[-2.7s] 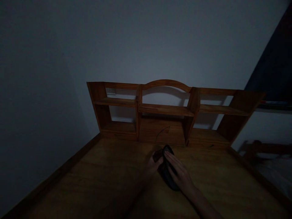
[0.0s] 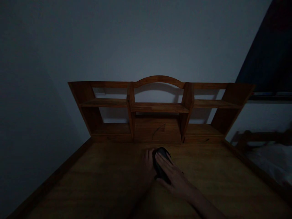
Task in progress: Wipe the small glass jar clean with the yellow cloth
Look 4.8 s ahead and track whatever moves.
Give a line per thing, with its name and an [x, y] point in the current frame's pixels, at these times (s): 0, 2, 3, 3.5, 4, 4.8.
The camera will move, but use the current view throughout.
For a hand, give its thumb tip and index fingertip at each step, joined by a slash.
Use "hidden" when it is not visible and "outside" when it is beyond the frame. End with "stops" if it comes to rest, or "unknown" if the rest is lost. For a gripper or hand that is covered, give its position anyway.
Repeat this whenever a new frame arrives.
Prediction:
yellow cloth with dark gray backing: [164, 165] [168, 172] [166, 169] [168, 170] [168, 170] [171, 171]
right hand: [160, 178]/[157, 157] [163, 169]/[158, 156] [162, 174]/[159, 156] [165, 171]/[158, 159] [166, 171]/[158, 160] [166, 165]/[163, 152]

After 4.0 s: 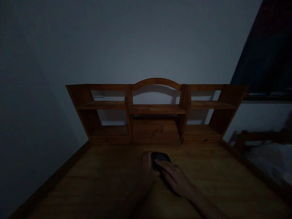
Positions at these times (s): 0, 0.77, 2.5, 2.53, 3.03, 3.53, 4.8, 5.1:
small glass jar: [157, 163] [158, 162] [153, 158] [153, 158] [158, 163] [159, 165] hidden [157, 164]
yellow cloth with dark gray backing: [166, 172] [169, 173] [168, 171] [168, 171] [167, 170] [165, 165] [168, 172] [168, 172]
right hand: [164, 172]/[157, 161] [165, 166]/[161, 153] [163, 170]/[159, 156] [163, 169]/[160, 156] [162, 172]/[160, 156] [161, 176]/[160, 156] [168, 171]/[156, 164] [169, 171]/[157, 166]

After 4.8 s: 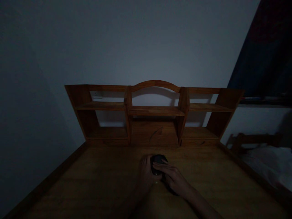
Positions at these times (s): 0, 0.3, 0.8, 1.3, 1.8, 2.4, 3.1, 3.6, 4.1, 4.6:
small glass jar: hidden [156, 167] [156, 165] [157, 166] [156, 165] [160, 173] [155, 164] [154, 161] stops
yellow cloth with dark gray backing: [166, 175] [166, 175] [167, 174] [168, 175] [168, 175] [168, 176] [166, 170] [164, 170] [160, 166] [160, 167]
right hand: [166, 174]/[154, 166] [167, 174]/[155, 168] [168, 172]/[158, 160] [169, 172]/[160, 158] [170, 171]/[160, 160] [169, 172]/[159, 159] [167, 172]/[159, 167] [163, 168]/[156, 163] [158, 177]/[154, 160] [158, 176]/[152, 163]

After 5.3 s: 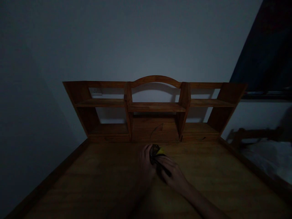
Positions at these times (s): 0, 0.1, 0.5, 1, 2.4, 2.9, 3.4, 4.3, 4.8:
small glass jar: [155, 153] [154, 153] [154, 154] [157, 157] hidden hidden [156, 155] [159, 157] [157, 157]
yellow cloth with dark gray backing: [162, 164] [162, 165] [161, 166] [162, 168] [172, 164] [164, 166] [170, 168] [172, 165] [171, 164]
left hand: [153, 156]/[151, 146] [153, 155]/[150, 145] [154, 156]/[151, 145] [157, 160]/[159, 148] unknown
right hand: [163, 170]/[155, 160] [163, 170]/[156, 159] [162, 167]/[156, 155] [159, 168]/[154, 159] [176, 155]/[172, 152] [165, 169]/[157, 165] [171, 161]/[165, 158] [174, 155]/[168, 156] [172, 154]/[166, 153]

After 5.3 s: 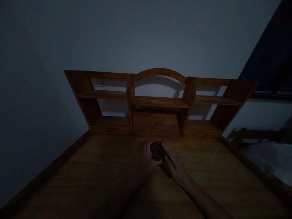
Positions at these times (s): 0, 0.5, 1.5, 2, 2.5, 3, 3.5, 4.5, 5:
yellow cloth with dark gray backing: [167, 159] [162, 157] [162, 156] [165, 157] [160, 158] [164, 158] [162, 160] [161, 158] [164, 157]
left hand: [160, 157]/[155, 143] [156, 152]/[156, 144] [155, 152]/[155, 143] [159, 157]/[154, 142] [154, 152]/[156, 143] [159, 158]/[155, 143] [155, 152]/[156, 143] [154, 150]/[154, 143] [160, 157]/[154, 143]
right hand: [167, 157]/[163, 145] [161, 164]/[155, 151] [163, 166]/[155, 153] [168, 166]/[161, 153] [164, 170]/[154, 157] [168, 166]/[160, 153] [166, 171]/[156, 159] [166, 169]/[155, 157] [169, 166]/[160, 154]

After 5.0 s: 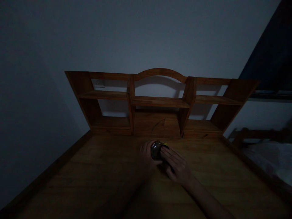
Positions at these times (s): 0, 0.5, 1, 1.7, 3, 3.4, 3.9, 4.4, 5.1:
small glass jar: [157, 150] [156, 151] [157, 150] [156, 151] hidden [157, 149] [156, 148] [164, 155] [164, 157]
yellow cloth with dark gray backing: [165, 158] [161, 157] [165, 158] [162, 159] [167, 156] [171, 161] [169, 161] [171, 169] [171, 172]
left hand: [161, 157]/[155, 143] [156, 152]/[157, 144] [161, 157]/[155, 142] [156, 151]/[156, 143] unknown
right hand: [169, 166]/[161, 154] [164, 170]/[155, 156] [169, 165]/[162, 154] [167, 171]/[156, 159] [172, 164]/[164, 154] [176, 155]/[170, 148] [174, 154]/[168, 148] [170, 149]/[164, 151] [169, 149]/[163, 153]

